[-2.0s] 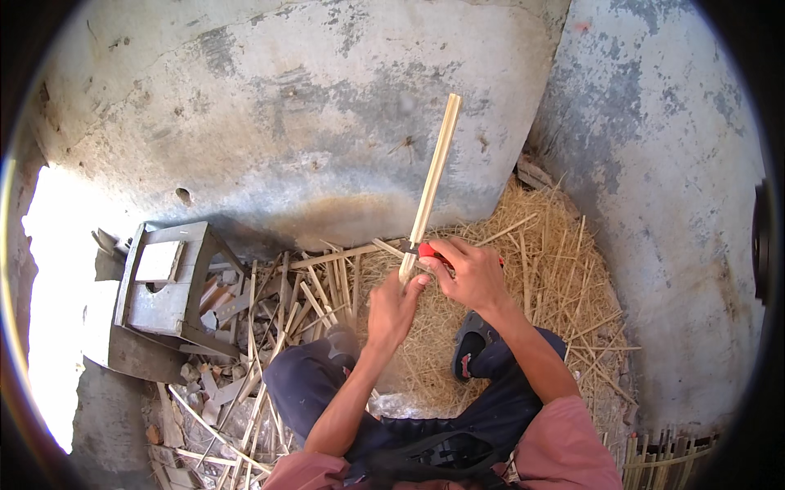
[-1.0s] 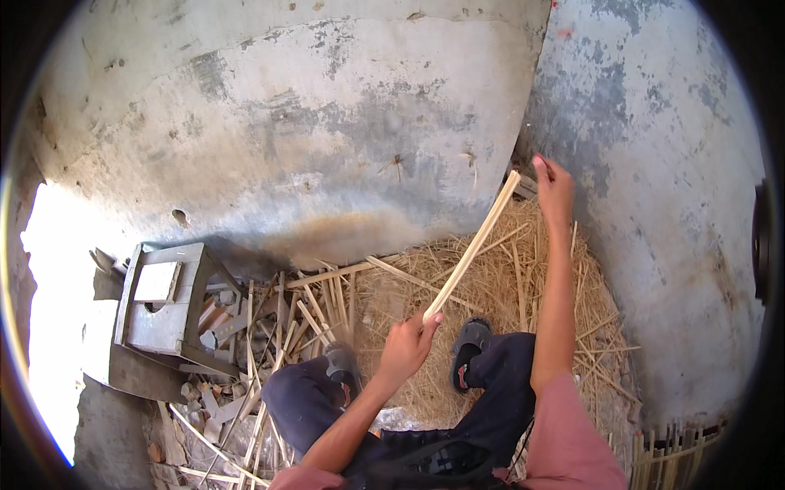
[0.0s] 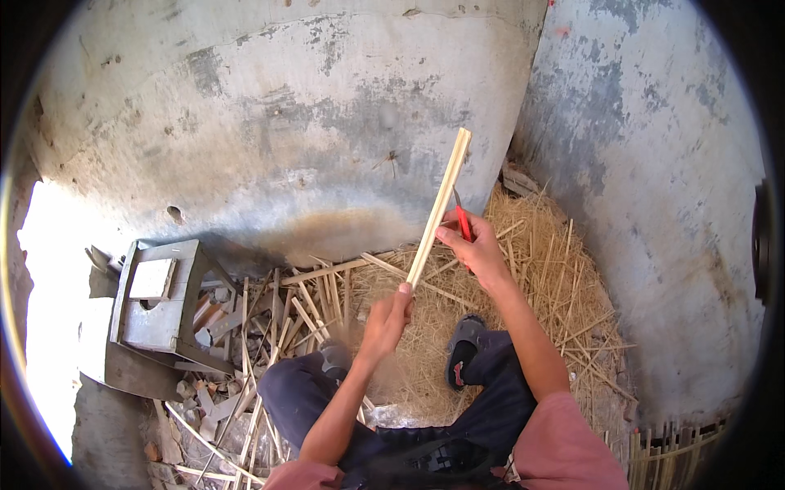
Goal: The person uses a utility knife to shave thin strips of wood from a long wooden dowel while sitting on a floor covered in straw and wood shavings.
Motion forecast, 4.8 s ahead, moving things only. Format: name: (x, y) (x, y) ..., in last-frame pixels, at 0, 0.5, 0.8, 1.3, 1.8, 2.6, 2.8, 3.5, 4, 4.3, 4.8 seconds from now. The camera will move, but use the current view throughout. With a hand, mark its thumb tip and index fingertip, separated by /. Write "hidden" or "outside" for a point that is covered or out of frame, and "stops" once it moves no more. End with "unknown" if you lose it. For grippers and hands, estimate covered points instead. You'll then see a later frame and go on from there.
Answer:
long pale wooden strip: (438, 212) (435, 213) (419, 211) (413, 205) (413, 204) (397, 202) (389, 215) (398, 213) (404, 197) (394, 207) (393, 207)
red utility knife: (462, 220) (461, 218) (447, 228) (420, 259) (419, 255) (400, 284) (401, 281) (414, 258) (414, 260) (410, 265) (411, 258)
left hand: (403, 284)/(405, 318) (414, 286)/(409, 298) (410, 285)/(405, 290) (392, 278)/(399, 280) (388, 275)/(409, 289) (405, 284)/(382, 272) (402, 283)/(392, 270) (396, 281)/(403, 273) (391, 276)/(396, 262) (389, 275)/(389, 265) (389, 277)/(383, 271)
right hand: (438, 227)/(437, 220) (435, 230)/(435, 221) (429, 234)/(426, 229) (410, 271)/(412, 255) (410, 268)/(414, 250) (401, 292)/(399, 279) (401, 289)/(397, 275) (407, 270)/(410, 254) (409, 271)/(409, 257) (407, 275)/(408, 261) (408, 269)/(410, 257)

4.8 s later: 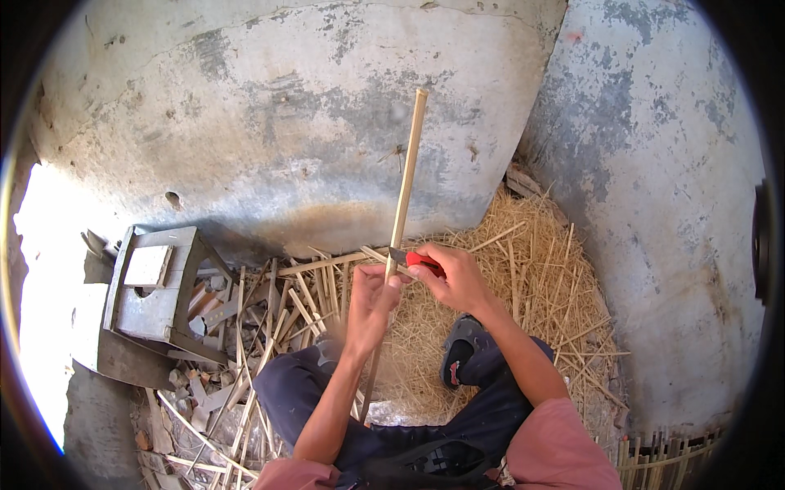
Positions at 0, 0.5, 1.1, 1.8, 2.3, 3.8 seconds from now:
long pale wooden strip: (402, 206) (402, 204) (406, 199) (409, 197) (407, 198) (437, 225)
red utility knife: (418, 260) (409, 275) (405, 274) (409, 270) (408, 275) (464, 196)
left hand: (395, 278)/(388, 271) (404, 282)/(384, 273) (397, 280)/(379, 281) (401, 280)/(385, 278) (405, 283)/(387, 276) (411, 289)/(399, 298)
right hand: (414, 270)/(416, 258) (402, 288)/(408, 274) (397, 287)/(403, 270) (406, 278)/(409, 263) (406, 286)/(407, 270) (459, 200)/(460, 198)

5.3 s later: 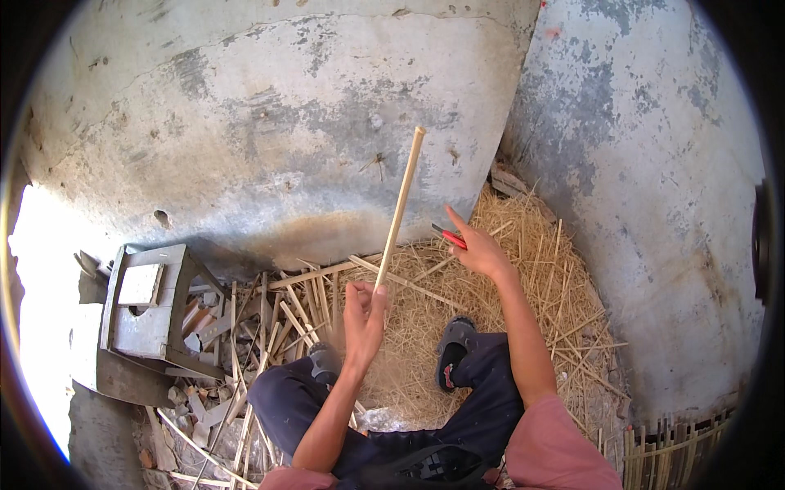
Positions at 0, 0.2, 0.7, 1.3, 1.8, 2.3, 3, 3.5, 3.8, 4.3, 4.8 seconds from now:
long pale wooden strip: (399, 213) (396, 208) (417, 210) (427, 216) (405, 209) (395, 206) (390, 208) (388, 209) (389, 211) (419, 224) (393, 210)
red utility knife: (454, 239) (464, 225) (443, 239) (451, 230) (404, 278) (399, 285) (395, 283) (395, 272) (401, 255) (463, 141) (441, 217)
left hand: (381, 288)/(373, 293) (382, 285)/(374, 289) (398, 293)/(378, 294) (399, 298)/(393, 294) (387, 291)/(384, 294) (394, 293)/(385, 291) (402, 292)/(384, 288) (393, 286)/(382, 291) (392, 288)/(381, 292) (403, 299)/(391, 309) (387, 288)/(380, 304)
right hand: (452, 250)/(449, 209) (455, 229)/(462, 210) (414, 253)/(411, 238) (423, 239)/(420, 235) (400, 290)/(404, 279) (399, 296)/(401, 284) (394, 295)/(395, 276) (393, 283)/(394, 265) (398, 264)/(402, 252) (459, 140)/(460, 145) (433, 225)/(441, 220)

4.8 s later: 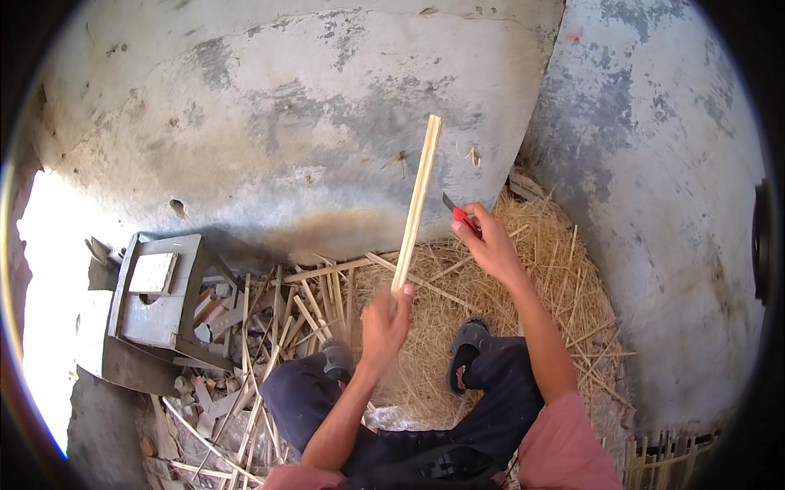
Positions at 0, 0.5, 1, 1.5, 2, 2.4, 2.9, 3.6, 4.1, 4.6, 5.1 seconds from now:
long pale wooden strip: (416, 208) (449, 216) (459, 227) (483, 248) (411, 209) (412, 204) (403, 218) (416, 209) (415, 213) stops
red utility knife: (462, 217) (489, 216) (507, 199) (577, 184) (475, 256) (420, 278) (413, 288) (412, 284) (412, 281) (412, 278) (414, 274)
left hand: (407, 287)/(398, 302) (419, 294)/(412, 307) (422, 302)/(415, 321) (434, 317)/(420, 337) (399, 294)/(404, 304) (422, 300)/(408, 288) (412, 295)/(404, 291) (407, 290)/(398, 293) (408, 288)/(395, 302) (408, 285)/(393, 307) (407, 281)/(391, 309)
right hand: (455, 225)/(462, 220) (478, 216)/(487, 190) (501, 198)/(520, 155) (574, 163)/(590, 147) (468, 259)/(474, 243) (421, 286)/(421, 273) (415, 297)/(414, 284) (407, 295)/(418, 283) (408, 292)/(416, 281) (414, 288)/(417, 275) (414, 281)/(419, 269)

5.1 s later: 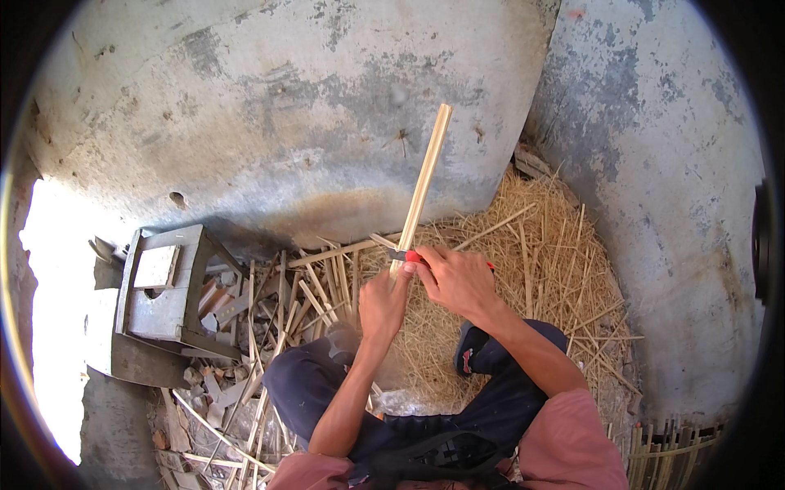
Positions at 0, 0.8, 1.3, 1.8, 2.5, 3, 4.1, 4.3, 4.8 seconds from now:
long pale wooden strip: (421, 194) (428, 199) (433, 195) (435, 201) (418, 202) (434, 189) (413, 189) stops
red utility knife: (416, 256) (437, 216) (441, 212) (458, 175) (542, 116) (483, 200) (435, 265) (433, 265) (428, 269)
left hand: (409, 263)/(393, 292) (414, 268)/(398, 293) (413, 265)/(399, 294) (417, 265)/(404, 291) (401, 273)/(392, 301) (405, 265)/(400, 298) (417, 273)/(409, 266) (423, 278)/(414, 267) (417, 276)/(406, 273)
right hand: (416, 263)/(421, 250) (437, 222)/(445, 217) (439, 220)/(445, 214) (454, 183)/(458, 181) (541, 112)/(544, 120) (466, 200)/(456, 200) (432, 276)/(432, 257) (433, 277)/(432, 256) (429, 279)/(426, 260)

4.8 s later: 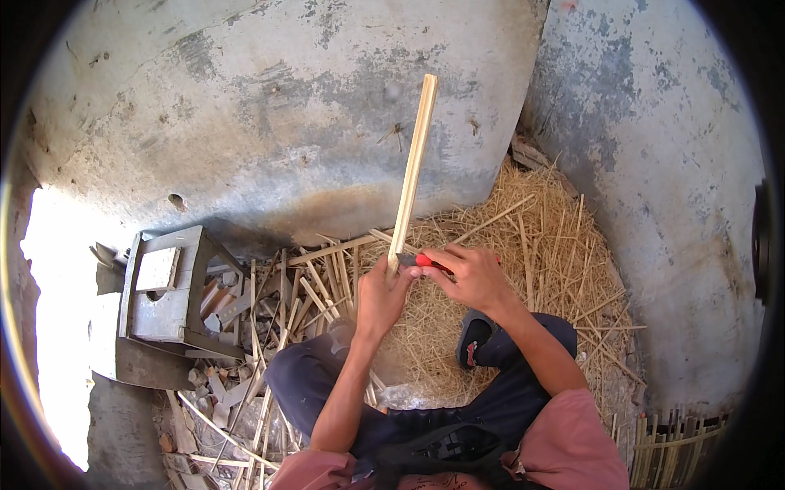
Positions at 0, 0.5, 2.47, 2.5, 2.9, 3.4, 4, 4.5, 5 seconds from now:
long pale wooden strip: (411, 181) (411, 183) (428, 194) (429, 195) (424, 190) (352, 162) (270, 274) (416, 225) (450, 235)
red utility knife: (426, 261) (426, 258) (475, 128) (479, 121) (515, 168) (484, 212) (438, 240) (507, 194) (542, 187)
left hand: (415, 269)/(404, 266) (416, 266)/(400, 274) (428, 274)/(409, 292) (429, 275)/(410, 293) (413, 266)/(400, 284) (376, 251)/(383, 265) (276, 265)/(307, 263) (380, 267)/(376, 269) (380, 275)/(368, 279)
right hand: (427, 271)/(424, 252) (427, 268)/(427, 249) (470, 132)/(472, 129) (474, 125)/(475, 123) (509, 176)/(513, 170) (486, 224)/(478, 193) (421, 256)/(434, 242) (479, 212)/(493, 185) (517, 201)/(528, 188)

